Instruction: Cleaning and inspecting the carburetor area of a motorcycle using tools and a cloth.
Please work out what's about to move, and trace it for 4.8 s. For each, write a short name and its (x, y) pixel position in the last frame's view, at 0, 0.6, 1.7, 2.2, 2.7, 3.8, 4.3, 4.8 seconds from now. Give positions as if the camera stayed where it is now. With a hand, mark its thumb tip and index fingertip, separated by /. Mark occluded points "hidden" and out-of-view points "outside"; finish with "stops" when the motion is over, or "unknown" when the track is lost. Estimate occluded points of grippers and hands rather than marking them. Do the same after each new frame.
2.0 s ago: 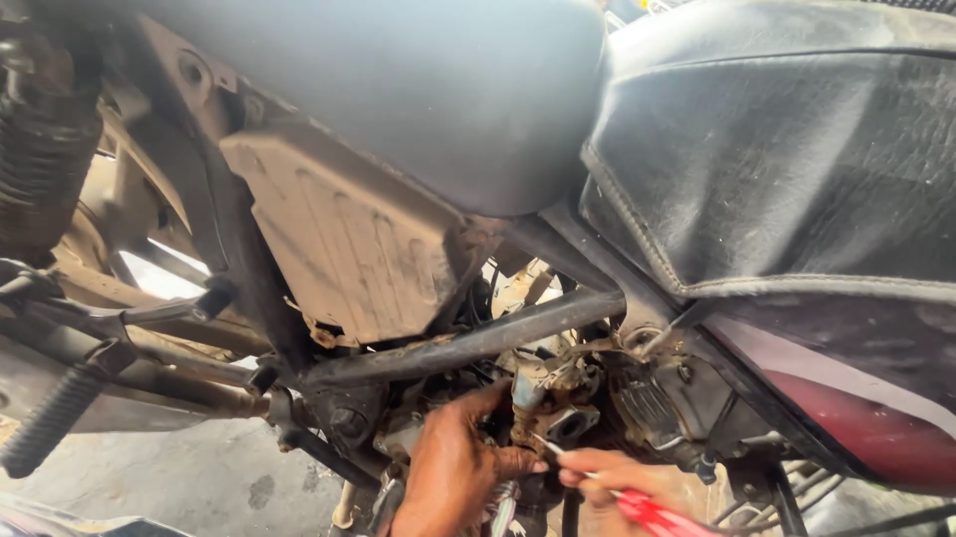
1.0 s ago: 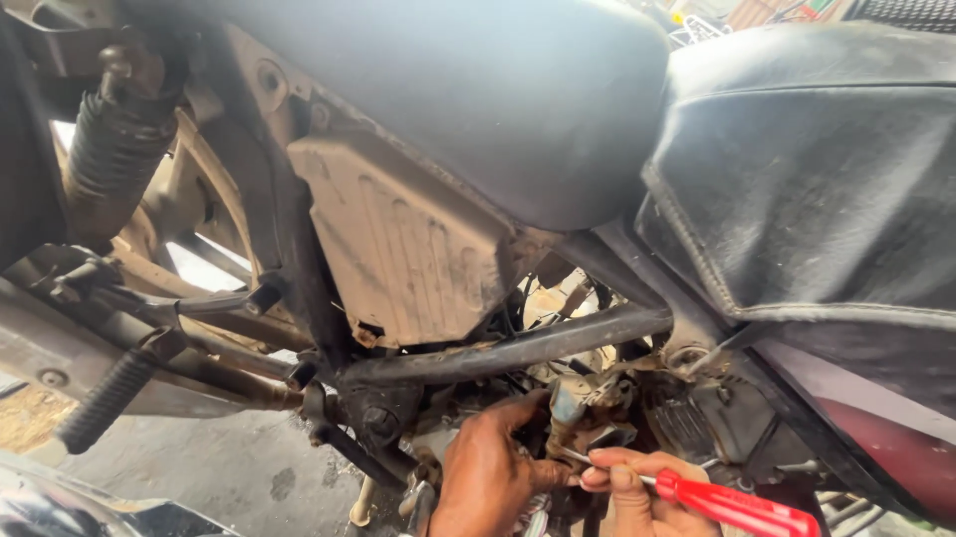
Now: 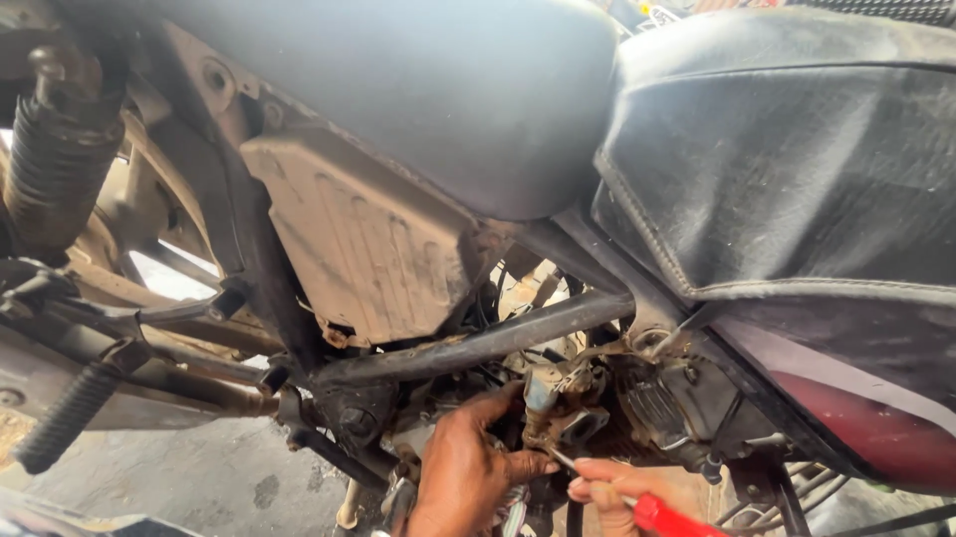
red-handled screwdriver: (642, 509) (615, 519) (688, 493) (681, 494) (625, 511) hidden hidden (664, 504)
stained white striped cloth: (515, 518) (517, 514) (515, 505) (514, 505) (517, 508) hidden hidden (603, 484)
metal carburetor: (559, 403) (565, 402) (561, 403) (560, 403) (565, 403) hidden hidden (584, 415)
right hand: (623, 472)/(625, 467) (594, 487)/(609, 483) (640, 471)/(652, 467) (636, 477)/(651, 469) (594, 490)/(602, 487) unknown

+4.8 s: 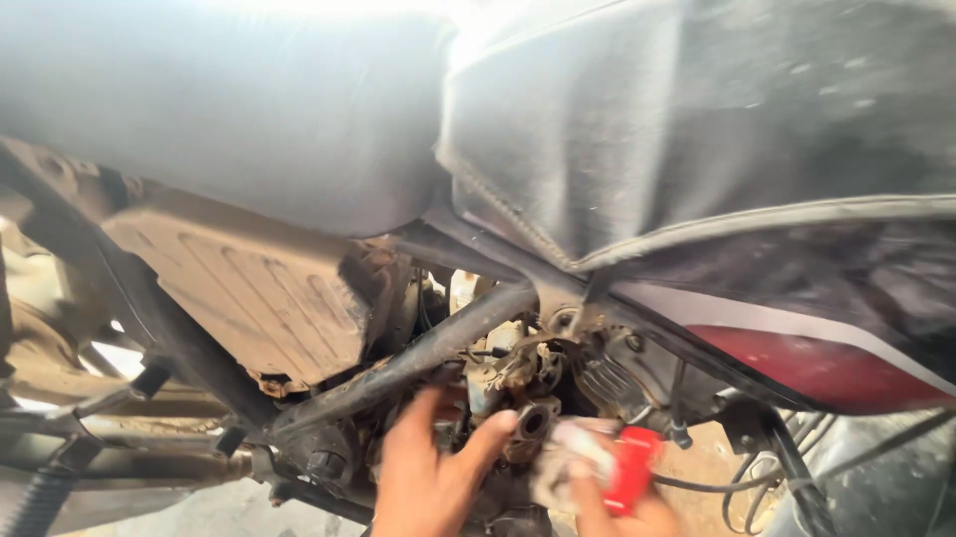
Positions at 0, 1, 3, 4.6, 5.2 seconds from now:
red-handled screwdriver: (633, 465) (646, 518) (652, 499) hidden (605, 508)
stained white striped cloth: (571, 459) (585, 481) (489, 508) hidden hidden
metal carburetor: (511, 400) (532, 394) (497, 407) (518, 409) (521, 409)
left hand: (506, 420)/(470, 392) (551, 408)/(527, 398) (472, 508)/(464, 486) (536, 467)/(491, 397) (537, 471)/(492, 400)
right hand: (581, 472)/(583, 439) (613, 479)/(615, 490) (621, 506)/(636, 492) unknown

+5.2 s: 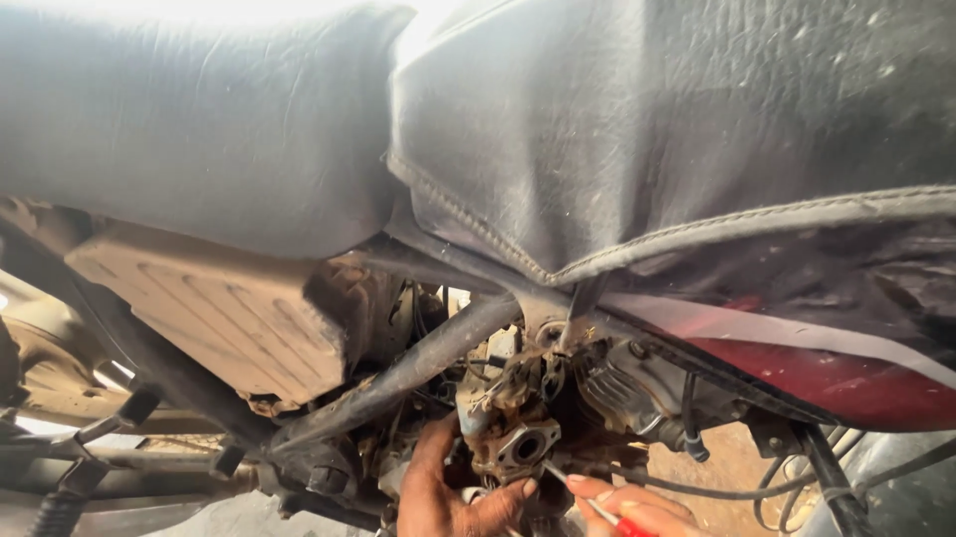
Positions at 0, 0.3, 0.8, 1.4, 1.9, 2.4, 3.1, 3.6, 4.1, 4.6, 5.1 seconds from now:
red-handled screwdriver: (612, 519) (624, 522) (625, 512) (615, 514) outside outside (558, 494) outside (577, 480) (587, 448) (572, 480)
stained white striped cloth: hidden (512, 536) (509, 533) outside outside outside (502, 509) (535, 519) (557, 456) (559, 438) (555, 443)
metal carburetor: (505, 424) (507, 424) (504, 424) (500, 427) (490, 488) (490, 488) (483, 460) (494, 447) (495, 449) (498, 443) (490, 439)
left hand: (528, 490)/(480, 409) (534, 488)/(482, 411) (531, 486)/(479, 409) (529, 482)/(474, 403) (471, 527)/(458, 497) outside (500, 452)/(487, 427) (511, 445)/(497, 425) (505, 451)/(497, 414) (504, 453)/(494, 423) (500, 447)/(484, 424)
right hand: (613, 499)/(609, 480) (604, 508)/(609, 488) (624, 497)/(605, 488) (572, 506)/(599, 493) (570, 533)/(580, 513) outside (524, 474)/(529, 467) (554, 531)/(565, 516) (572, 465)/(564, 454) (571, 464)/(560, 455) (552, 465)/(545, 452)

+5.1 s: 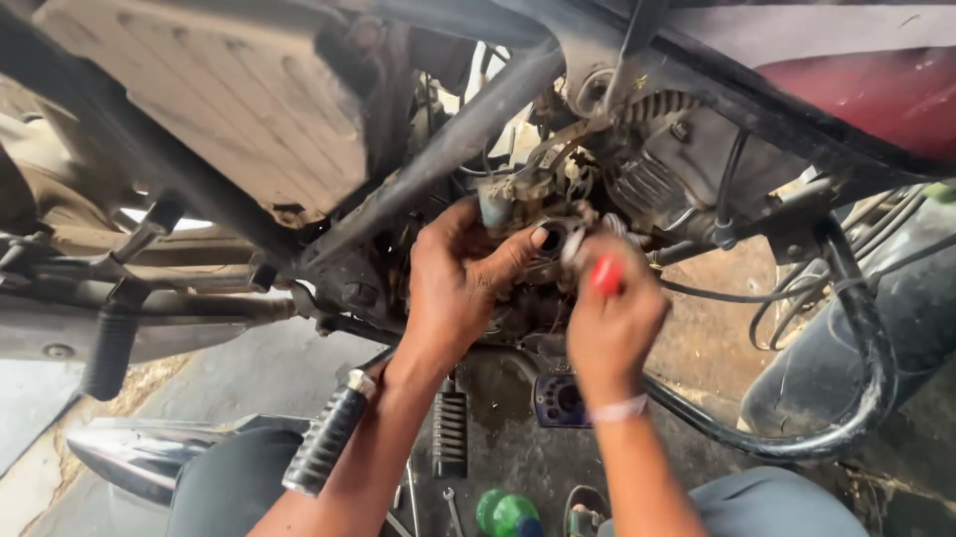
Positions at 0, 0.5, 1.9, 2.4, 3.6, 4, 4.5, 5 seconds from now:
red-handled screwdriver: (605, 277) (598, 306) (577, 252) (586, 237) (586, 248) (593, 247) (613, 240) (621, 230)
stained white striped cloth: (589, 245) (596, 256) (509, 276) (381, 327) (537, 313) (516, 273) (514, 308) (574, 391)
metal carburetor: (529, 221) (525, 221) (536, 236) (539, 243) (537, 239) (531, 223) (553, 238) (550, 237)
left hand: (536, 239)/(516, 229) (537, 234)/(516, 219) (545, 321)/(534, 270) (456, 326)/(450, 314) (528, 272)/(514, 284) (507, 264)/(497, 267) (465, 258)/(460, 252) (546, 352)/(530, 356)
right hand: (585, 266)/(578, 255) (592, 269)/(585, 254) (524, 250)/(566, 236) (531, 240)/(574, 242) (531, 241)/(553, 255) (537, 242)/(565, 265) (580, 243)/(574, 233) (584, 243)/(578, 226)

